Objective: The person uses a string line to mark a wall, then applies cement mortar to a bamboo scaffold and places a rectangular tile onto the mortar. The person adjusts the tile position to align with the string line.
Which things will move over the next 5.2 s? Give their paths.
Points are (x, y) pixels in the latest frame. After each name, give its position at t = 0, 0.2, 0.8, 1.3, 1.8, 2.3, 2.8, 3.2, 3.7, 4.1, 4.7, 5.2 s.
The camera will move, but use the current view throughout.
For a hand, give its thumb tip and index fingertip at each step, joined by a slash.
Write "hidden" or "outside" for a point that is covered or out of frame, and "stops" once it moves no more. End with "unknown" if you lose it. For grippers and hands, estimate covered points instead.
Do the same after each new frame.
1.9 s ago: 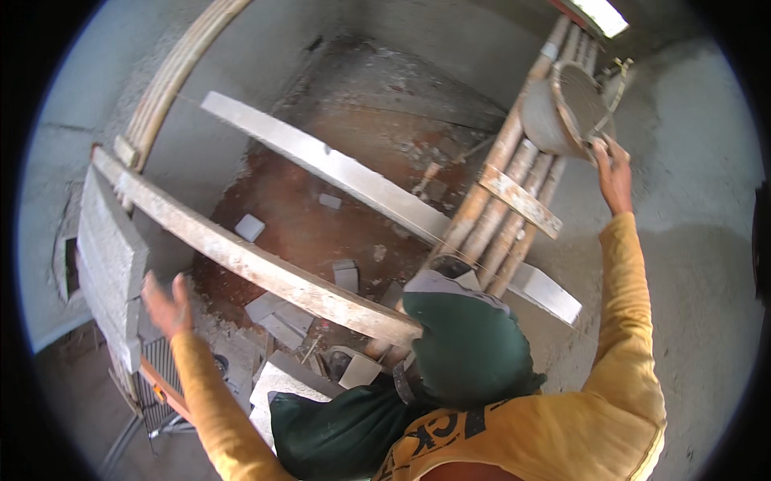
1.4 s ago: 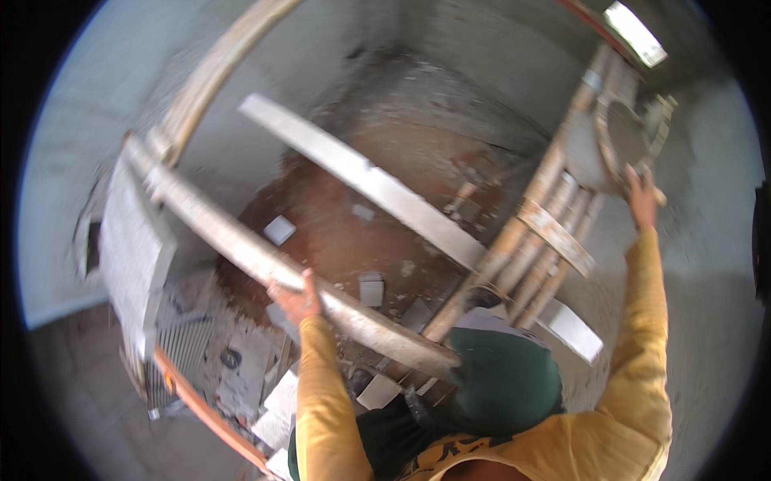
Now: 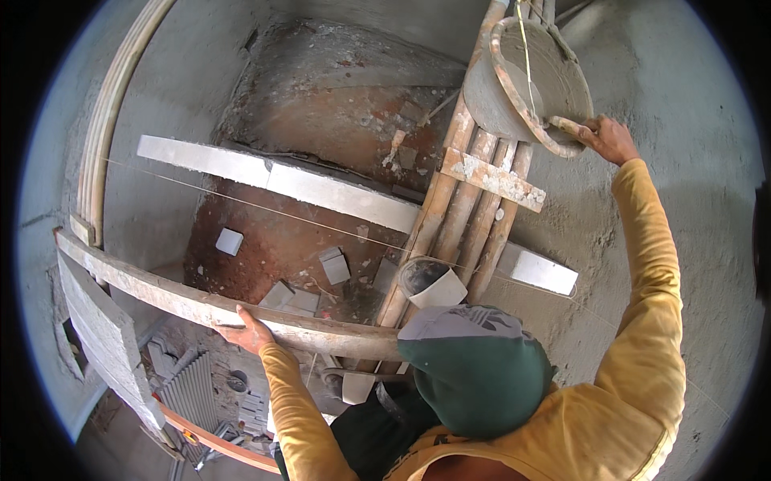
mortar bucket: (530, 87) (530, 87) (530, 87) (530, 87) (530, 87) (538, 78) (448, 105) (153, 345) (170, 385) (173, 377) (194, 349) (196, 349)
wooden-handled trowel: (545, 120) (543, 121) (549, 107) (558, 95) (565, 114) (562, 122) (566, 114) (361, 112) (178, 302) (192, 325) (312, 171) (386, 188)
left hand: (238, 305)/(214, 326) (238, 306)/(213, 326) (235, 308)/(211, 327) (242, 308)/(214, 332) (496, 93)/(411, 72) (514, 78)/(489, 82) (461, 90)/(446, 109) (156, 364)/(158, 380) (169, 406)/(170, 407) (166, 408)/(166, 409) (169, 427)/(168, 411) (168, 428)/(168, 413)
right hand: (577, 126)/(588, 126) (571, 135)/(581, 128) (581, 136)/(582, 119) (596, 130)/(593, 107) (601, 162)/(605, 140) (593, 180)/(600, 162) (592, 189)/(597, 172) (461, 195)/(453, 164) (228, 290)/(208, 268) (232, 315)/(225, 295) (391, 197)/(389, 167) (427, 209)/(424, 188)

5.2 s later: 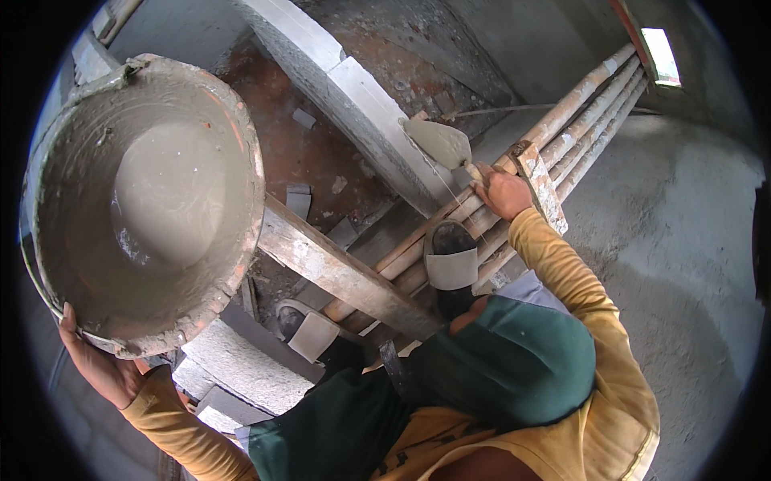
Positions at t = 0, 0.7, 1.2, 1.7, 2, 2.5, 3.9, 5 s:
mortar bucket: (147, 207) (149, 205) (127, 211) (117, 215) (138, 203) (149, 203) (102, 235) (154, 216)
wooden-handled trowel: (443, 144) (418, 120) (210, 94) (182, 146) (351, 13) (377, 75) (157, 160) (333, 36)
left hand: (67, 309)/(74, 285) (68, 307)/(74, 284) (67, 283)/(67, 270) (66, 280)/(68, 269) (64, 299)/(64, 274) (62, 306)/(68, 282) (65, 276)/(69, 265) (87, 338)/(90, 310)
right hand: (475, 184)/(479, 164) (452, 153)/(457, 133) (371, 113)/(341, 59) (311, 123)/(298, 107) (461, 55)/(448, 45) (412, 112)/(418, 93) (246, 134)/(256, 118) (360, 65)/(369, 51)

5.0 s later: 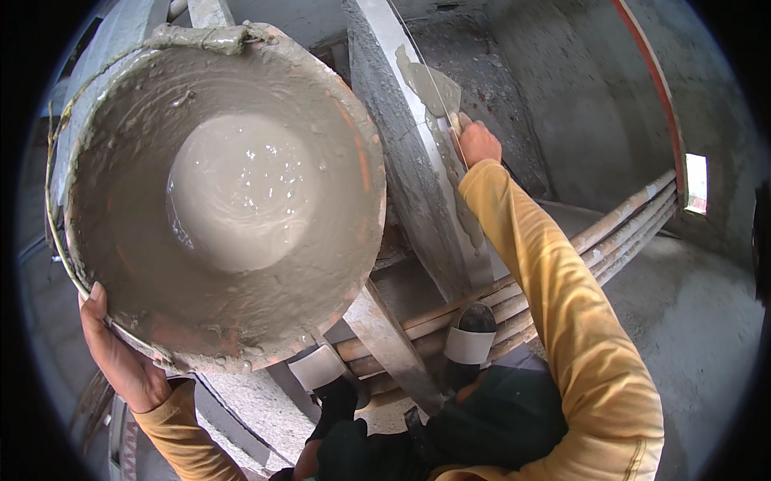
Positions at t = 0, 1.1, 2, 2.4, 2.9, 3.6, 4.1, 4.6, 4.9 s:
mortar bucket: (224, 198) (234, 176) (224, 176) (224, 175) (225, 179) (220, 194) (228, 190) (207, 190) (212, 184)
wooden-handled trowel: (437, 91) (269, 130) (501, 160) (495, 216) (511, 223) (477, 115) (519, 0) (273, 148) (325, 78)
left hand: (90, 288)/(102, 256) (83, 228)/(91, 193) (75, 234)/(88, 207) (74, 228)/(90, 207) (73, 236)/(92, 214) (67, 281)/(81, 259) (80, 264)/(90, 230) (99, 232)/(104, 208) (88, 239)/(94, 215)
right hand: (452, 131)/(462, 120) (381, 155)/(381, 127) (530, 216)/(536, 197) (519, 260)/(525, 243) (551, 253)/(551, 237) (526, 115)/(521, 108) (602, 82)/(594, 45) (396, 137)/(399, 123) (518, 119)/(488, 95)

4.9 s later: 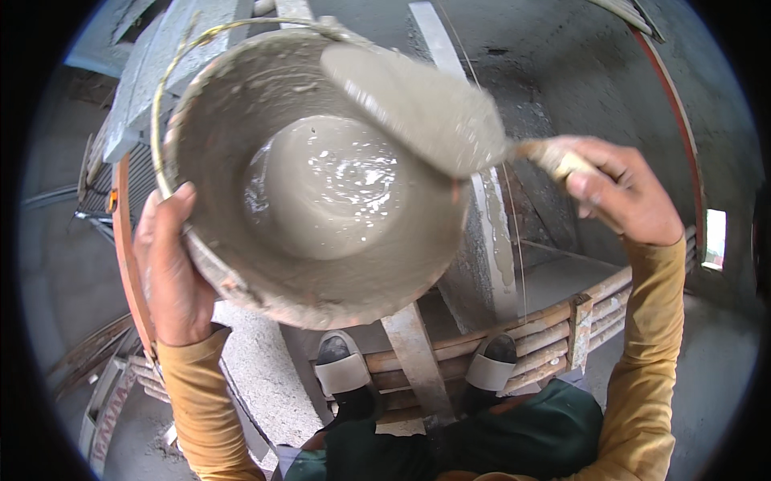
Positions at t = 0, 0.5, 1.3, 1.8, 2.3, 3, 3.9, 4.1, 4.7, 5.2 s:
mortar bucket: (320, 178) (306, 201) (302, 209) (299, 206) (294, 204) (281, 200) (296, 187) (374, 179) (671, 292) (647, 310)
wooden-handled trowel: (431, 117) (505, 66) (485, 115) (493, 166) (503, 218) (518, 281) (535, 278) (577, 271) (672, 351) (643, 344)
left hand: (179, 188)/(187, 170) (164, 252)/(162, 217) (165, 267)/(173, 242) (161, 262)/(172, 241) (157, 256)/(170, 239) (146, 245)/(166, 232) (155, 205)/(173, 192) (190, 174)/(207, 159) (651, 296)/(646, 295) (632, 336)/(616, 323)
right hand: (568, 173)/(547, 152) (533, 97)/(537, 93) (499, 140)/(509, 144) (513, 195)/(512, 198) (525, 250)/(523, 251) (542, 303)/(543, 302) (557, 311)/(563, 309) (588, 321)/(593, 310) (658, 412)/(661, 405) (644, 380)/(653, 367)

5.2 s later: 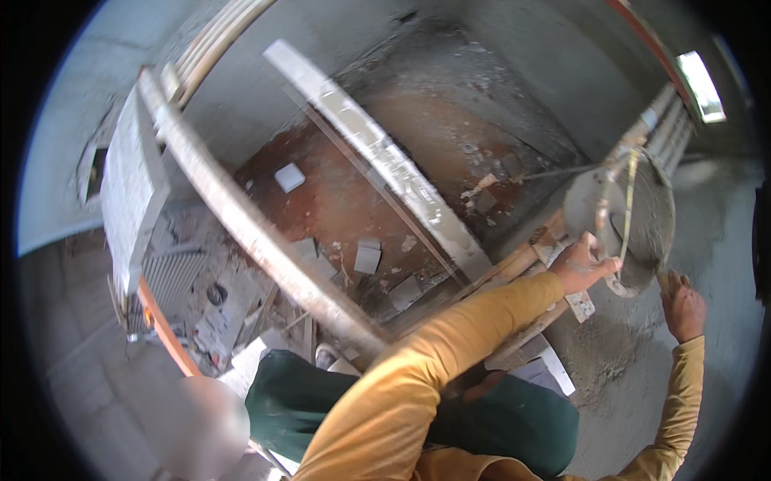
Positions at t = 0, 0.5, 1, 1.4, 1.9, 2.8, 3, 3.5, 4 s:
mortar bucket: (623, 220) (562, 292) stops
large rectangular concrete block: (251, 367) (251, 367) (341, 377) (316, 394) (309, 409) (269, 418) (282, 396) (268, 396) (281, 409)
left hand: (613, 261)/(593, 248) (235, 381)/(239, 375) (377, 464)/(392, 462) (382, 468)/(400, 455) (373, 476)/(393, 472) (336, 455)/(319, 460) (330, 452)/(311, 460) (326, 442)/(305, 445) (326, 447)/(306, 456)
right hand: (668, 299)/(676, 278) (611, 144)/(602, 107) (256, 324)/(259, 297) (271, 342)/(272, 321) (236, 374)/(236, 351) (228, 377)/(228, 355) (222, 349)/(219, 323) (404, 182)/(413, 155) (227, 360)/(223, 346)

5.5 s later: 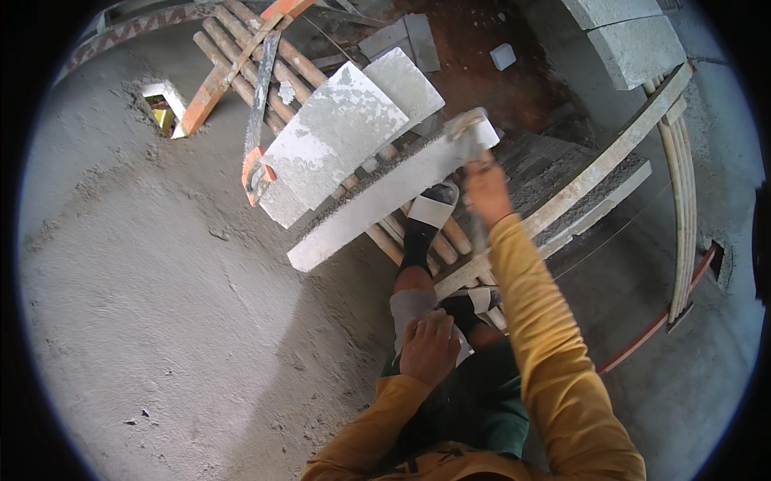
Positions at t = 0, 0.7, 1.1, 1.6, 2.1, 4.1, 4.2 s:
large rectangular concrete block: (392, 192) (392, 192) (392, 192) (392, 192) (403, 191) (597, 316) (594, 314)
hammer: (472, 142) (360, 215) (327, 196) (348, 135) (360, 134) stops
left hand: (458, 336)/(449, 315) (456, 338)/(453, 321) (463, 338)/(455, 328) (447, 341)/(437, 328) (284, 245)/(298, 255) (467, 311)/(468, 292) (462, 298)/(462, 277)
right hand: (466, 161)/(467, 149) (351, 238)/(364, 219) (338, 225)/(340, 200) (373, 145)/(370, 124) (393, 189)/(433, 188) (607, 324)/(620, 342) (606, 319)/(619, 336)

